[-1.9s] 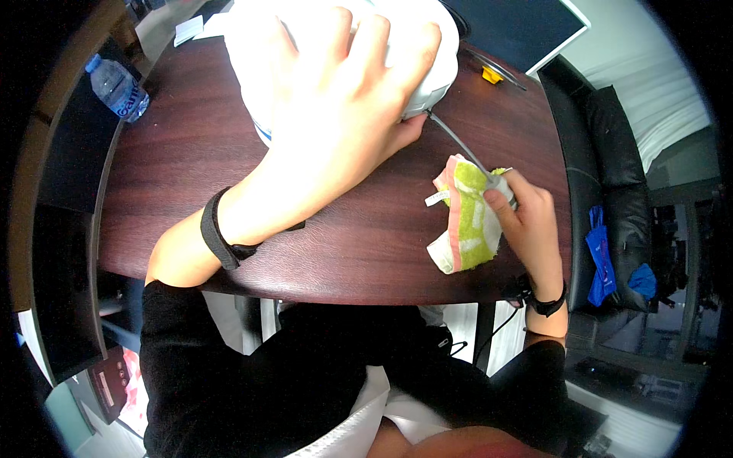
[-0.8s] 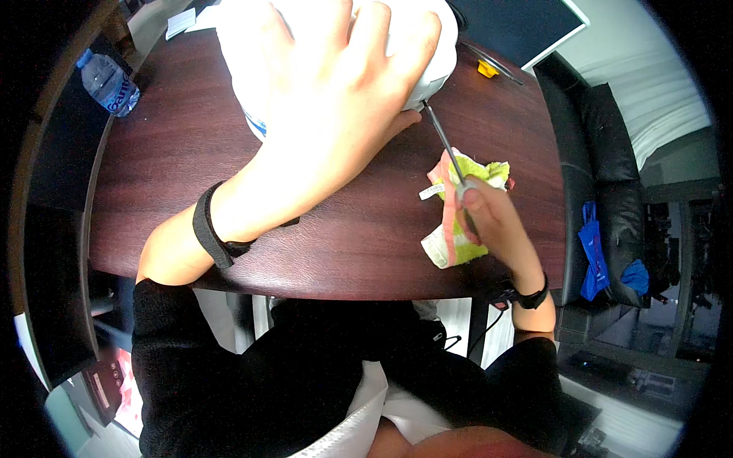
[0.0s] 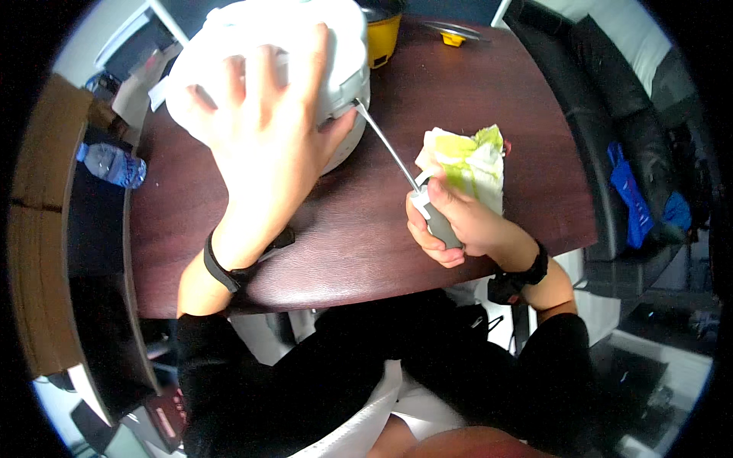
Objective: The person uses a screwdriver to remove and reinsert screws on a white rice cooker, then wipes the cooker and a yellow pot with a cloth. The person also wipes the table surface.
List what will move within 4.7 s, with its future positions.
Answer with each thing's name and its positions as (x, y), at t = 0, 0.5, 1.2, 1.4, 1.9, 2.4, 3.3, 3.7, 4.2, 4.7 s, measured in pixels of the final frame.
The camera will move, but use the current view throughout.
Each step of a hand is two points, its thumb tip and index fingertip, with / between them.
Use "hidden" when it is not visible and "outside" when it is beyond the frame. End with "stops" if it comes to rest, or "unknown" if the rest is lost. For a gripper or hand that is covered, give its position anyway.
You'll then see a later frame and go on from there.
white rice cooker: (275, 80) (302, 71) (305, 73) (308, 72) (298, 74) (290, 81) (276, 87) (275, 90) (267, 89) (272, 86)
grey and white screwdriver: (415, 187) (441, 143) (425, 161) (411, 184) (427, 148) (402, 165) (439, 118) (433, 113) (412, 125) (411, 133)
left hand: (330, 115)/(329, 30) (342, 111)/(328, 26) (340, 107)/(331, 24) (342, 113)/(335, 28) (344, 106)/(332, 25) (349, 112)/(342, 26) (329, 108)/(318, 27) (319, 98)/(311, 28) (316, 99)/(307, 40) (337, 111)/(325, 26)
right hand: (426, 178)/(421, 227) (441, 160)/(467, 163) (427, 166)/(441, 195) (415, 178)/(418, 223) (429, 155)/(453, 185) (401, 160)/(416, 208) (439, 126)/(464, 130) (430, 121)/(466, 133) (405, 126)/(445, 162) (406, 134)/(445, 178)

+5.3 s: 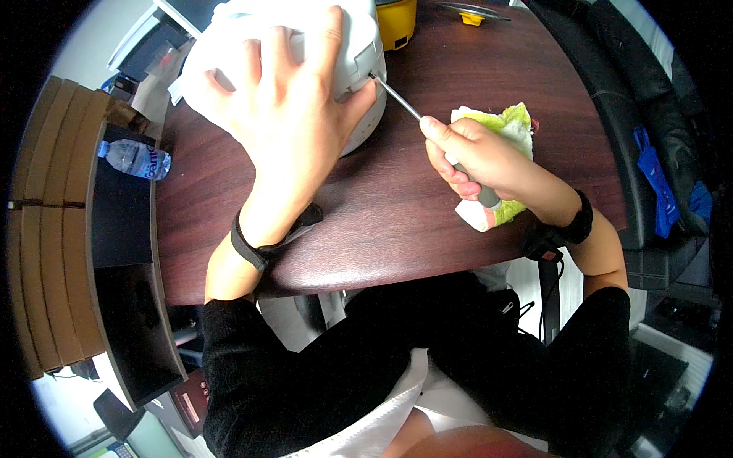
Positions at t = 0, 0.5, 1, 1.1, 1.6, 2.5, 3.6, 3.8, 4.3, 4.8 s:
white rice cooker: (286, 69) (285, 62) (292, 60) (288, 62) (290, 64) (290, 64) (310, 44) (305, 47) (280, 62) (285, 62)
grey and white screwdriver: (431, 129) (432, 127) (445, 75) (441, 73) (441, 74) (428, 126) (593, 42) (566, 64) (560, 66) (538, 26)
left hand: (365, 85)/(350, 10) (358, 81)/(338, 9) (358, 86)/(350, 11) (354, 85)/(346, 10) (355, 82)/(351, 14) (355, 84)/(352, 16) (353, 77)/(333, 17) (348, 89)/(328, 25) (316, 112)/(297, 39) (325, 96)/(307, 29)
right hand: (422, 118)/(450, 173) (419, 117)/(446, 172) (445, 90)/(481, 103) (442, 88)/(478, 100) (440, 88)/(476, 101) (416, 118)/(455, 174) (541, 52)/(526, 63) (546, 62)/(535, 67) (550, 67)/(546, 73) (542, 62)/(535, 65)

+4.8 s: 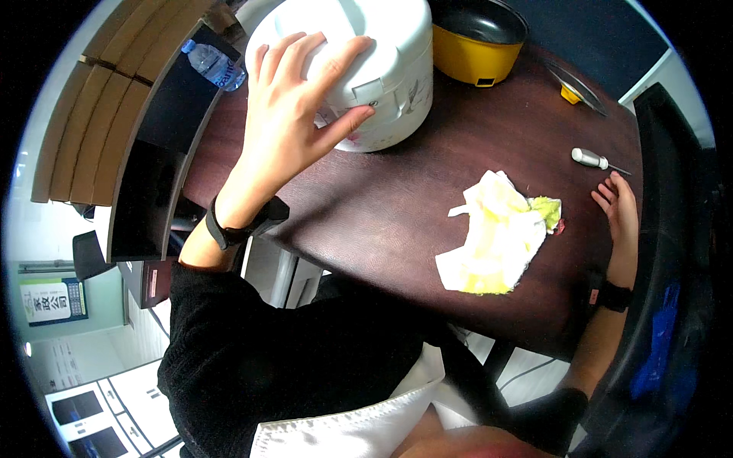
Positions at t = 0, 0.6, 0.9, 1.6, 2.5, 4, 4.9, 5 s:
white rice cooker: (344, 66) (346, 66) (329, 76) (307, 70) (315, 77) (265, 87) (258, 93) (268, 87)
green, white and pink cloth: (499, 234) (499, 234) (499, 234) (499, 234) (499, 234) (509, 213) (525, 172) (525, 172)
left hand: (368, 109)/(373, 45) (340, 127)/(350, 58) (287, 147)/(276, 79) (256, 65)/(231, 31) (233, 86)/(249, 28) (296, 219)/(259, 141) (270, 141)/(254, 100) (273, 150)/(259, 104)
right hand: (614, 172)/(608, 171) (632, 186)/(624, 180) (633, 189)/(626, 181) (632, 188)/(624, 183) (632, 191)/(624, 185) (486, 225)/(482, 190) (392, 59)/(443, 26) (421, 38)/(455, 22)

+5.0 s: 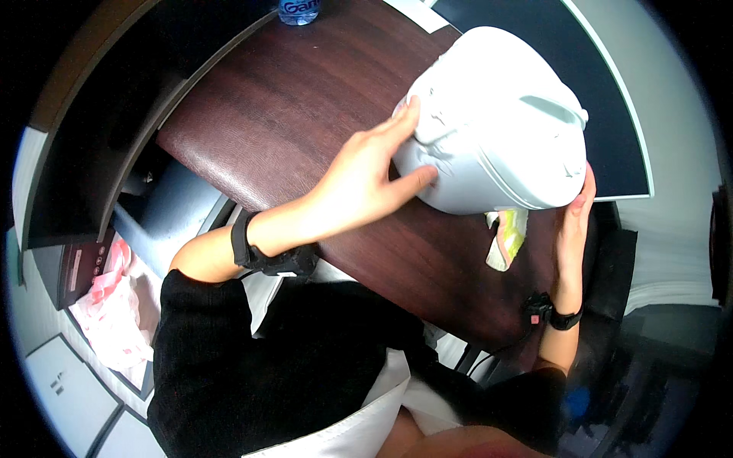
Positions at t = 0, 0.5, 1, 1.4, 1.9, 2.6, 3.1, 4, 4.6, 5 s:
white rice cooker: (493, 124) (555, 161) (578, 189) (586, 190) (573, 182) (575, 171) (576, 174) (575, 173) stops
grey and white screwdriver: (566, 223) (566, 223) (562, 222) (561, 221) (566, 260) (533, 251) (532, 252) (532, 255) (529, 255) (544, 260)
left hand: (432, 175)/(421, 100) (481, 176)/(559, 138) (521, 228)/(583, 205) (534, 224)/(588, 201) (544, 195)/(595, 173) (542, 180)/(595, 173) (544, 187)/(591, 166) (543, 186)/(593, 167) (544, 186)/(594, 173) (544, 180)/(590, 177)
right hand: (585, 188)/(578, 159) (574, 206)/(575, 219) (569, 205)/(556, 229) (556, 214)/(551, 227) (558, 271)/(553, 271) (529, 267)/(517, 269) (527, 267)/(512, 269) (526, 271)/(512, 273) (518, 269)/(512, 275) (534, 272)/(531, 275)

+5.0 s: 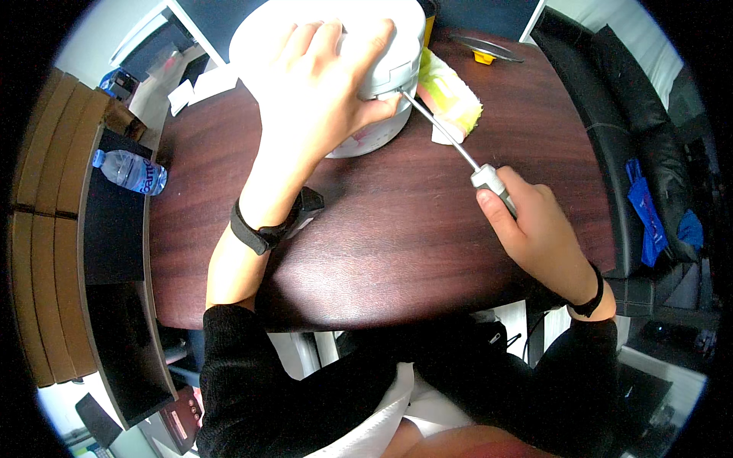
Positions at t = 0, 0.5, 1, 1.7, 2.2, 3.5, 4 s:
grey and white screwdriver: (476, 168) (459, 183) (461, 173) (453, 176) (460, 148) (447, 165) (462, 153)
right hand: (479, 193)/(489, 196) (473, 180)/(455, 212) (464, 181)/(456, 203) (458, 162)/(451, 211) (456, 145)/(475, 191) (444, 153)/(454, 206) (460, 144)/(477, 190)

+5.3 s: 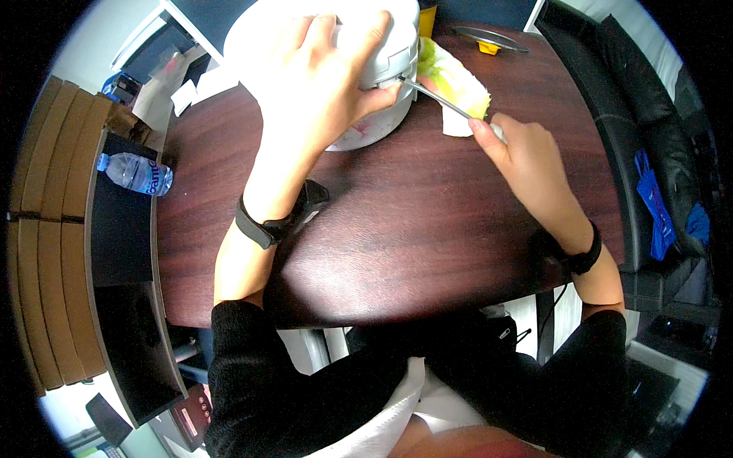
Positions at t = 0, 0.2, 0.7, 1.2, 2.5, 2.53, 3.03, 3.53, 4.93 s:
grey and white screwdriver: (473, 119) (477, 117) (472, 120) (463, 159) (458, 157) (458, 157) (455, 158) (466, 135) (481, 113)
right hand: (469, 125)/(493, 147) (475, 124)/(502, 155) (470, 127)/(496, 151) (456, 141)/(472, 197) (454, 142)/(468, 197) (454, 141)/(467, 197) (453, 143)/(464, 196) (465, 131)/(483, 173) (475, 121)/(505, 137)

